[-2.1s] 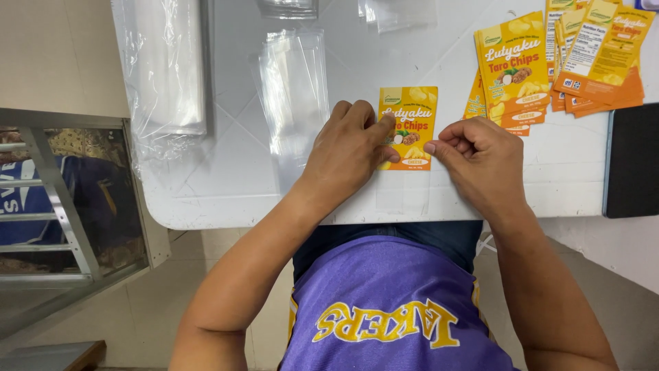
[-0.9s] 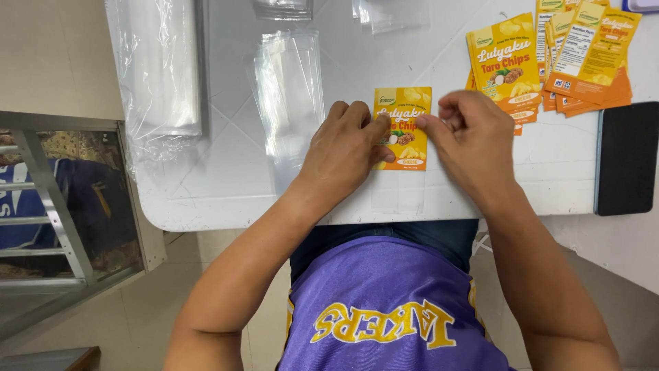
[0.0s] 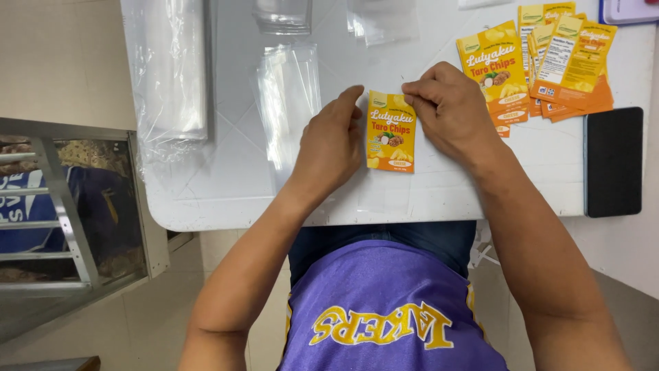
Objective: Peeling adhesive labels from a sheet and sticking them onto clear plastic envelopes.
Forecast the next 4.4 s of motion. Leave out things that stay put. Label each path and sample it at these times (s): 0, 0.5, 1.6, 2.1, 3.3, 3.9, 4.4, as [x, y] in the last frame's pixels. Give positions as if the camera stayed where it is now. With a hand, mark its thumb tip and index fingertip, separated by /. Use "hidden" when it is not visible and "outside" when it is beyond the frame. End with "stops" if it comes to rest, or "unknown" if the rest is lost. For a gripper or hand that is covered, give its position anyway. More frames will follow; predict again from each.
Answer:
yellow taro chips label: [391, 132] [396, 129] [390, 134] [389, 145] outside stops
yellow taro chips label: [492, 68] [492, 68] [492, 68] [492, 68] [492, 68] [502, 70] [554, 52]
clear plastic envelope: [385, 183] [385, 183] [385, 183] [388, 176] [391, 23] stops
white backing paper: hidden hidden [306, 235] [304, 173] [508, 257] hidden hidden
left hand: [348, 128]/[360, 91] [357, 173]/[347, 121] [297, 233]/[277, 194] [288, 168]/[267, 168] [471, 262]/[479, 243] [356, 220]/[357, 180] [285, 204]/[289, 195]
right hand: [408, 94]/[403, 87] [402, 105]/[403, 89] [369, 166]/[416, 95] [356, 241]/[359, 178] [495, 25]/[493, 0] [496, 86]/[529, 61] [565, 66]/[569, 65]

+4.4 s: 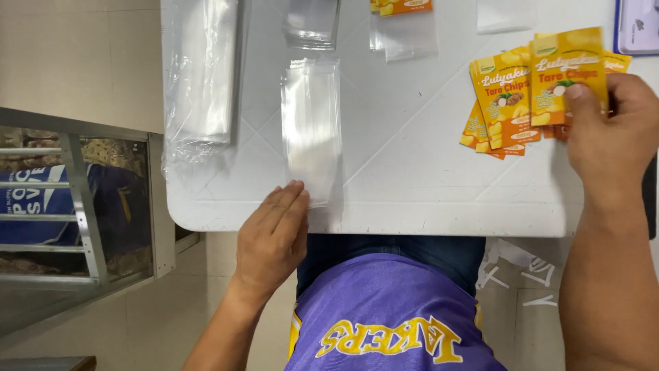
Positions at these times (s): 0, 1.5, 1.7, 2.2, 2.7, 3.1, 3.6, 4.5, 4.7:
yellow taro chips label: [567, 76] [511, 140] [480, 150] [418, 191] [417, 192] [415, 181] [419, 181] [425, 178] [427, 178]
clear plastic envelope: [312, 149] [412, 172] [409, 168] hidden hidden hidden hidden hidden hidden
left hand: [301, 207]/[306, 198] [428, 232]/[419, 209] [434, 230]/[418, 201] [435, 190]/[421, 185] [443, 191]/[420, 188] [442, 187]/[419, 183] [447, 184]/[418, 186] [456, 181]/[427, 183] [458, 180]/[426, 182]
right hand: [578, 89]/[582, 89] [512, 154]/[547, 139] [482, 167]/[514, 146] [436, 201]/[443, 179] [455, 194]/[472, 175] [456, 192]/[475, 176] [454, 189]/[474, 177] [466, 189]/[495, 174] [466, 188]/[497, 171]

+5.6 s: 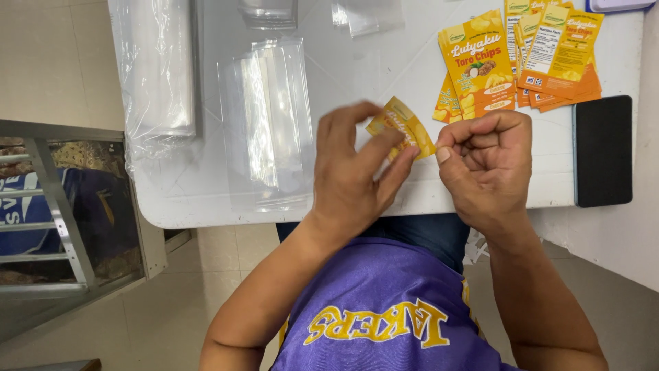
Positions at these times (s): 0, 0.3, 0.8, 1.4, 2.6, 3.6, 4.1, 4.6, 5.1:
yellow taro chips label: [402, 132] [402, 126] [404, 125] [403, 124] [399, 122] [399, 173] [385, 126] [397, 92] [384, 122]
left hand: [412, 144]/[399, 136] [420, 157]/[426, 154] [418, 156]/[421, 160] [417, 157]/[418, 169] [417, 161]/[412, 166] [397, 158]/[389, 149] [362, 136]/[347, 63] [369, 98]/[337, 79] [365, 141]/[369, 123]
right hand: [442, 150]/[474, 131] [433, 151]/[469, 138] [430, 153]/[460, 146] [431, 161]/[465, 147] [430, 165]/[469, 151] [396, 172]/[393, 172] [394, 136]/[408, 143] [406, 111]/[428, 124] [394, 135]/[412, 137]

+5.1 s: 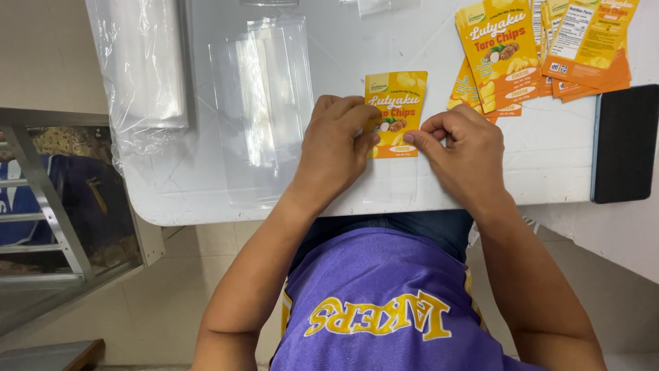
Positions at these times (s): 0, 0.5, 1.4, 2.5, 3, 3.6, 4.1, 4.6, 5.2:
right hand: [405, 129]/[424, 131] [414, 122]/[426, 125] [407, 155]/[432, 124] [410, 148]/[430, 132] [418, 129]/[430, 125] stops

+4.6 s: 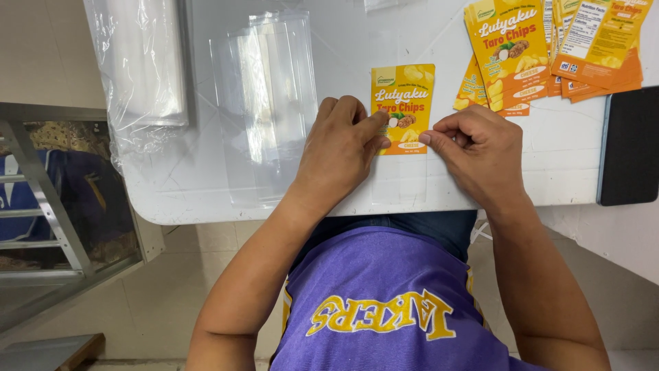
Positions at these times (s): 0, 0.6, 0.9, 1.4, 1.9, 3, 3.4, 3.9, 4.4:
left hand: [386, 139]/[386, 117] [387, 135]/[389, 112] [385, 133]/[389, 107] [385, 134]/[389, 109] [385, 132]/[388, 109] [385, 134]/[389, 109] [387, 136]/[389, 111] [383, 137]/[389, 105] [386, 113]/[358, 55]
right hand: [423, 131]/[436, 129] [423, 131]/[437, 129] [424, 132]/[436, 130] [423, 131]/[437, 130] [424, 131]/[437, 129] [423, 131]/[436, 129] [407, 93]/[442, 68] [434, 50]/[444, 62] [413, 77]/[409, 70]

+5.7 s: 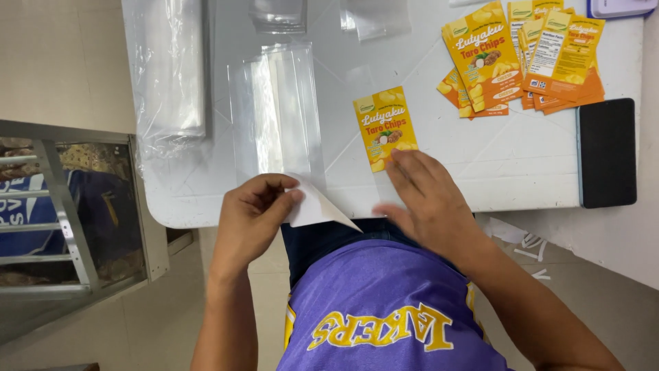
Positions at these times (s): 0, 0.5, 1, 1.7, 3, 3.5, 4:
yellow taro chips label: [386, 128] [407, 96] outside outside hidden hidden hidden
yellow taro chips label: [482, 52] [482, 52] [482, 52] [482, 52] [510, 78] [461, 128] [398, 171]
clear plastic envelope: [394, 173] [445, 120] [360, 16] [383, 18] stops
clear plastic envelope: [283, 118] [283, 118] [283, 118] [283, 118] [393, 150] [387, 150] hidden
white backing paper: [317, 206] [310, 188] [326, 184] [521, 248] hidden hidden hidden
left hand: [301, 195]/[297, 187] [288, 176]/[291, 168] [303, 192]/[309, 171] [491, 304]/[541, 268] [396, 209]/[402, 200] [409, 217]/[398, 183] [410, 171]/[402, 164]
right hand: [372, 208]/[384, 163] [477, 127]/[475, 116] [340, 37]/outside [546, 88]/[559, 67] [522, 96]/[539, 94] [471, 141]/[485, 133] [424, 179]/[430, 158]

